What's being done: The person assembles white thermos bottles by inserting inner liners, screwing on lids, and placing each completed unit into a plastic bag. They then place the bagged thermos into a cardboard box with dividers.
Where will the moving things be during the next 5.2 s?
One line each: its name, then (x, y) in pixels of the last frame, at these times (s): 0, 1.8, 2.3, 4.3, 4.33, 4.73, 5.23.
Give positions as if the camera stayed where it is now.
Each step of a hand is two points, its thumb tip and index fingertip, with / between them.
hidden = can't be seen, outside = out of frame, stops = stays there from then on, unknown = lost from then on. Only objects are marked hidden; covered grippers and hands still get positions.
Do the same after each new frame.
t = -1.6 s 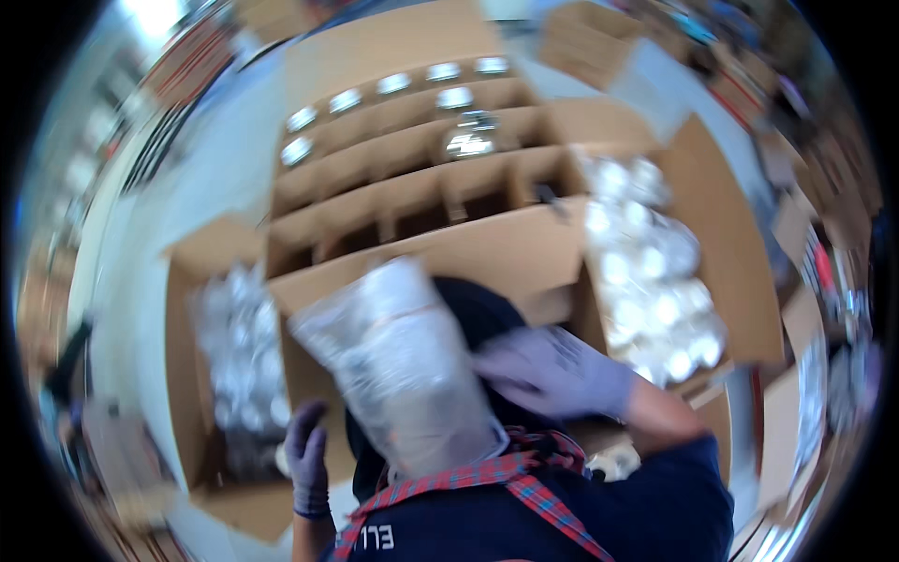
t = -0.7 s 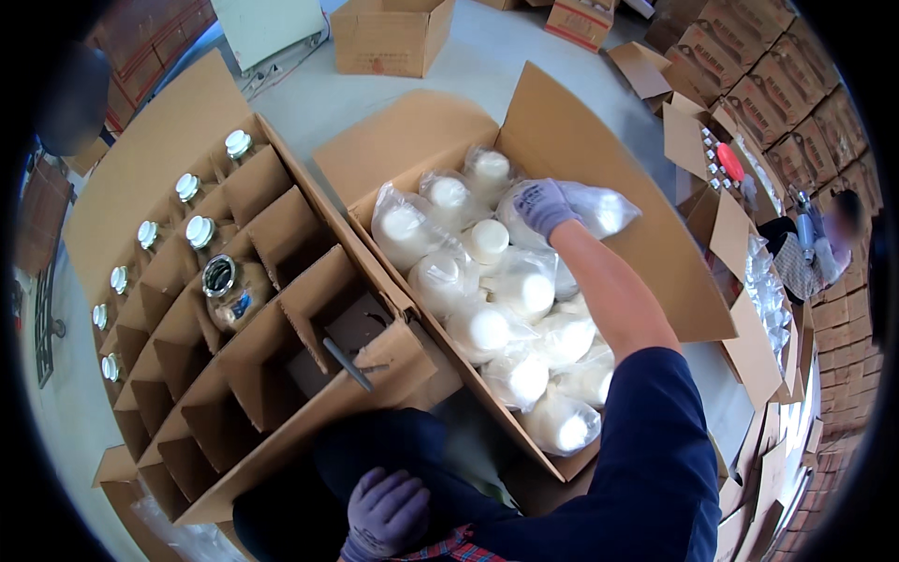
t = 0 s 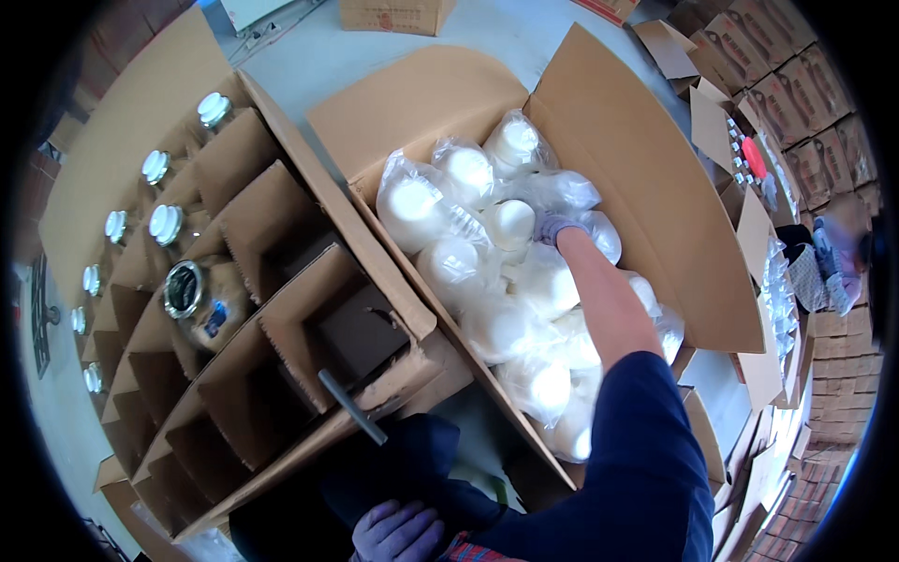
silver glass liner: (174, 229) hidden outside hidden hidden hidden hidden
cream cup-shaped lid: hidden hidden hidden (410, 518) (410, 519) (374, 533) (347, 549)
left hand: (445, 536)/(440, 524) (150, 521)/(146, 452) outside/(228, 535) outside outside outside outside

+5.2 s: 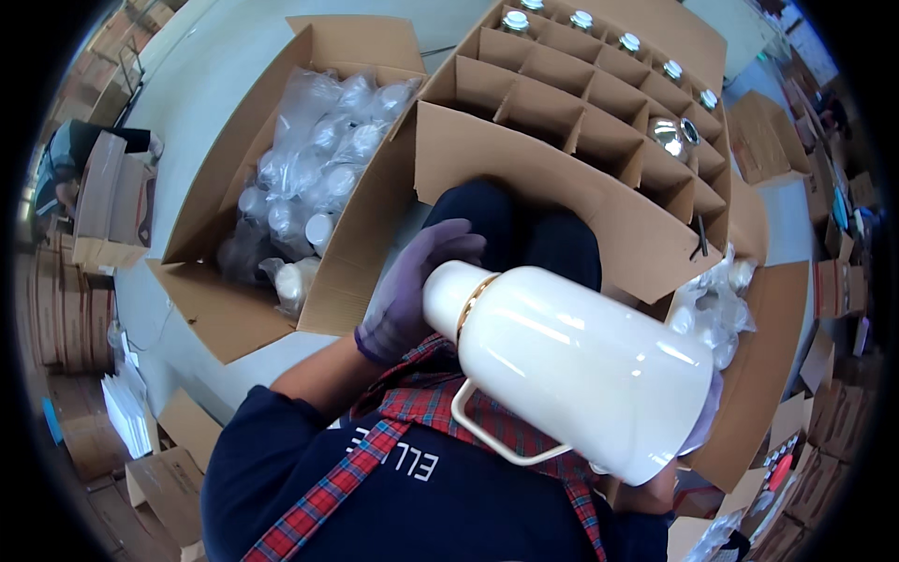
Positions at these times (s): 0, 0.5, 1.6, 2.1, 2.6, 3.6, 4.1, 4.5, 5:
cream thermos shell with handle: (579, 372) (585, 307) (489, 260) (536, 329) stops
cream cup-shaped lid: (451, 298) (468, 302) (437, 344) (483, 380) (483, 380) (483, 380) (483, 380) hidden hidden
cream base cap with black center: hidden hidden hidden (598, 486) (608, 293) (593, 172) (612, 147) (613, 126) (585, 153)
left hand: (466, 262)/(486, 240) (464, 310)/(479, 259) (472, 137)/(484, 127) (426, 204)/(456, 158) (585, 352)/(606, 274) (589, 257)/(566, 114) (618, 227)/(605, 103) (619, 201)/(623, 78) (553, 202)/(582, 134)
right hand: (643, 405)/(680, 364) (661, 336)/(657, 305) (556, 466)/(566, 464) (590, 495)/(605, 496) (598, 383)/(650, 338) (602, 209)/(624, 161) (628, 180)/(634, 139) (599, 158)/(624, 114) (642, 177)/(641, 158)

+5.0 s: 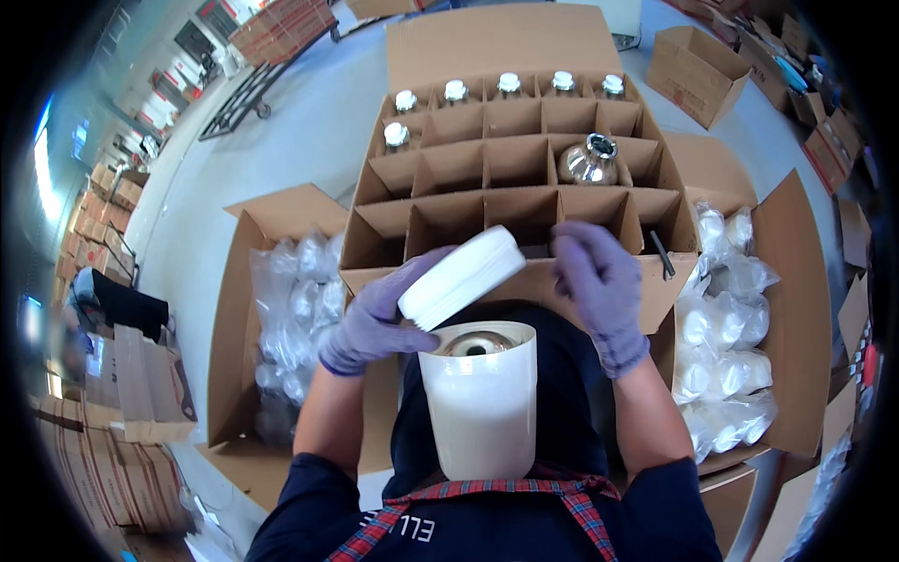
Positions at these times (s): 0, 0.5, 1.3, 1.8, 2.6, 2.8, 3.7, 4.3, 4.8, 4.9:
cream thermos shell with handle: (480, 405) (482, 409) (477, 404) (471, 409) (464, 426) (502, 406) (500, 427) (541, 408) (506, 428) (497, 422)
cream base cap with black center: (462, 278) (477, 326) (477, 325) (471, 323) (475, 341) (500, 315) (487, 344) (529, 336) (497, 343) (490, 336)
left hand: (445, 348)/(457, 256) (431, 353)/(464, 323) (432, 295)/(446, 281) (421, 296)/(441, 279) (421, 324)/(440, 344) (442, 337)/(467, 306) (447, 339)/(481, 340) (507, 422)/(485, 332) (448, 353)/(473, 346) (445, 331)/(472, 335)
right hand: (536, 260)/(535, 231) (525, 334)/(497, 312) (473, 463)/(448, 370) (509, 444)/(492, 338) (453, 402)/(469, 346) (527, 313)/(516, 290) (516, 350)/(519, 326) (400, 278)/(382, 290) (504, 361)/(495, 320) (517, 344)/(512, 306)

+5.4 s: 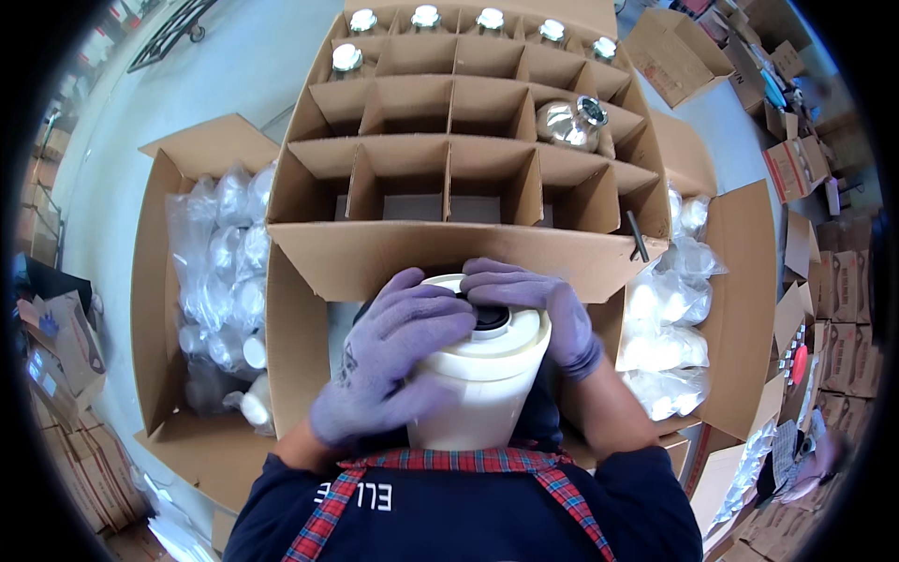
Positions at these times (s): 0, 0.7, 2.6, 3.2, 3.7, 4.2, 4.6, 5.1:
cream thermos shell with handle: (475, 400) (474, 398) (479, 431) (456, 456) (462, 459) (482, 476) (481, 467) (482, 450)
cream base cap with black center: (480, 320) (485, 325) (525, 417) (521, 473) (534, 490) (546, 492) (550, 478) (547, 456)
dark metal T-shaped key: (636, 236) (636, 236) (634, 240) hidden hidden (563, 497) (577, 460) (620, 346)
left hand: (439, 362)/(454, 327) (439, 357)/(461, 327) (456, 381)/(468, 370) (492, 406)/(486, 400) (541, 434)/(514, 427) (472, 444)/(464, 440) (476, 465)/(449, 463) (461, 434)/(440, 437)
right hand: (508, 310)/(482, 292) (500, 335)/(483, 295) (626, 234)/(648, 222) (609, 495)/(609, 485) (558, 532)/(539, 536) (546, 504)/(560, 497) (563, 458)/(566, 464) (691, 478)/(692, 463)

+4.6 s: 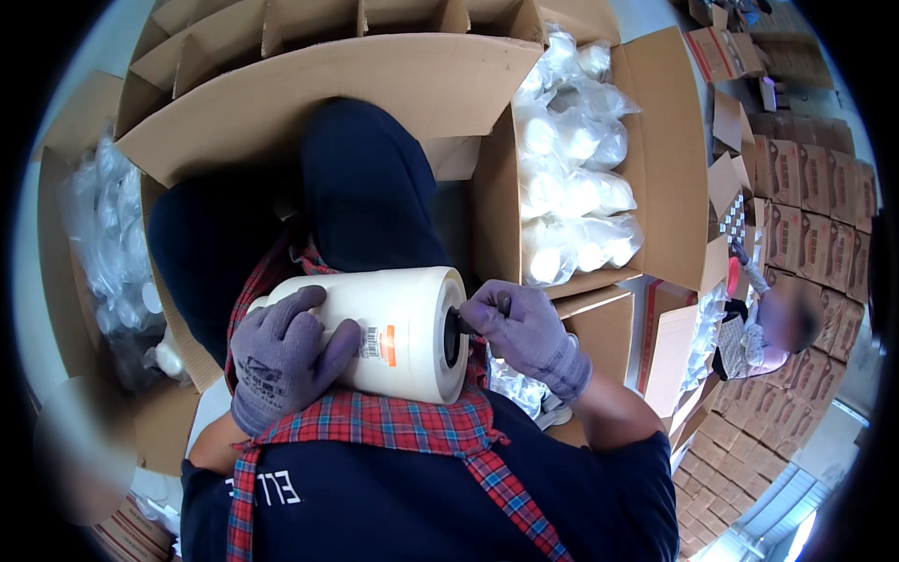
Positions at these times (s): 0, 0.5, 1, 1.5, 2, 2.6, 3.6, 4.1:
cream thermos shell with handle: (358, 334) (353, 311) (268, 220) (300, 208) (302, 255) (299, 244) stops
cream cup-shaped lid: hidden hidden (282, 365) (475, 350) (271, 121) (244, 98) stops
cream base cap with black center: (449, 337) (437, 307) (237, 120) (196, 133) hidden hidden hidden hidden
dark metal T-shaped key: (485, 312) (507, 157) (517, 48) (523, 57) (529, 65) stops
clear plastic bag: hidden hidden hidden hidden hidden (130, 369) (107, 98) outside
left hand: (350, 332)/(315, 335) (319, 292)/(300, 304) (249, 318)/(250, 272) (289, 284)/(247, 272) (199, 240)/(209, 251) (136, 362)/(127, 370) unknown
right hand: (461, 308)/(471, 318) (643, 312)/(639, 291) (510, 20)/(533, 25) (495, 16)/(493, 19) (463, 34)/(470, 42) (576, 67)/(584, 49) (108, 179)/(103, 136) outside

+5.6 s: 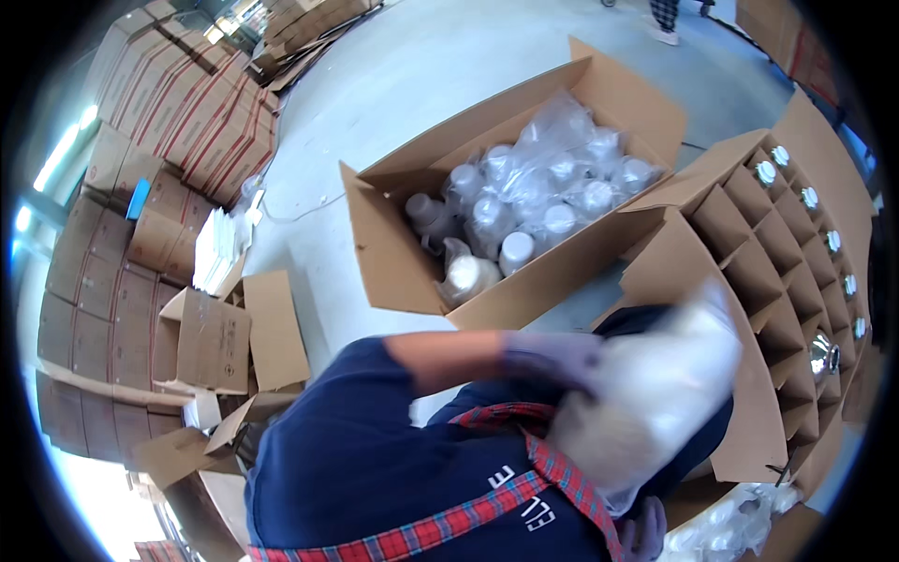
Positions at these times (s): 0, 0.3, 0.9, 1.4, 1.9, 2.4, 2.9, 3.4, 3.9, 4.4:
cream thermos shell with handle: (646, 400) (465, 198) (460, 231) (459, 234) (452, 243) (459, 238) (459, 238) hidden hidden hidden
cream cup-shaped lid: (702, 326) (391, 161) (446, 221) (442, 224) (441, 236) (440, 248) (440, 248) hidden hidden hidden
clear plastic bag: (653, 393) (457, 193) (458, 221) (461, 226) (456, 234) (462, 232) (462, 232) hidden hidden hidden
grayish-white thermos shell: (430, 219) (430, 219) (430, 219) (430, 219) (430, 219) (420, 220) (439, 184) (720, 423) (734, 396) (740, 386)
silver glass liner: (849, 284) (849, 284) (849, 284) (849, 284) (849, 284) (849, 284) (849, 284) (849, 284) (849, 284) (874, 273)
left hand: (606, 403)/(627, 381) (447, 253)/(441, 235) (480, 256)/(479, 271) (428, 236)/(422, 234) (449, 242)/(431, 239) (428, 230)/(426, 234) (428, 195)/(425, 196) (651, 387)/(661, 385) (715, 377)/(721, 369) (747, 313)/(756, 305)
right hand: (632, 520)/(651, 501) (657, 492)/(670, 473) (676, 452)/(682, 437) (681, 441)/(686, 428) (679, 435)/(685, 424) (679, 438)/(686, 426) (669, 439)/(680, 419) (773, 383)/(785, 361) (855, 284)/(860, 280) unknown

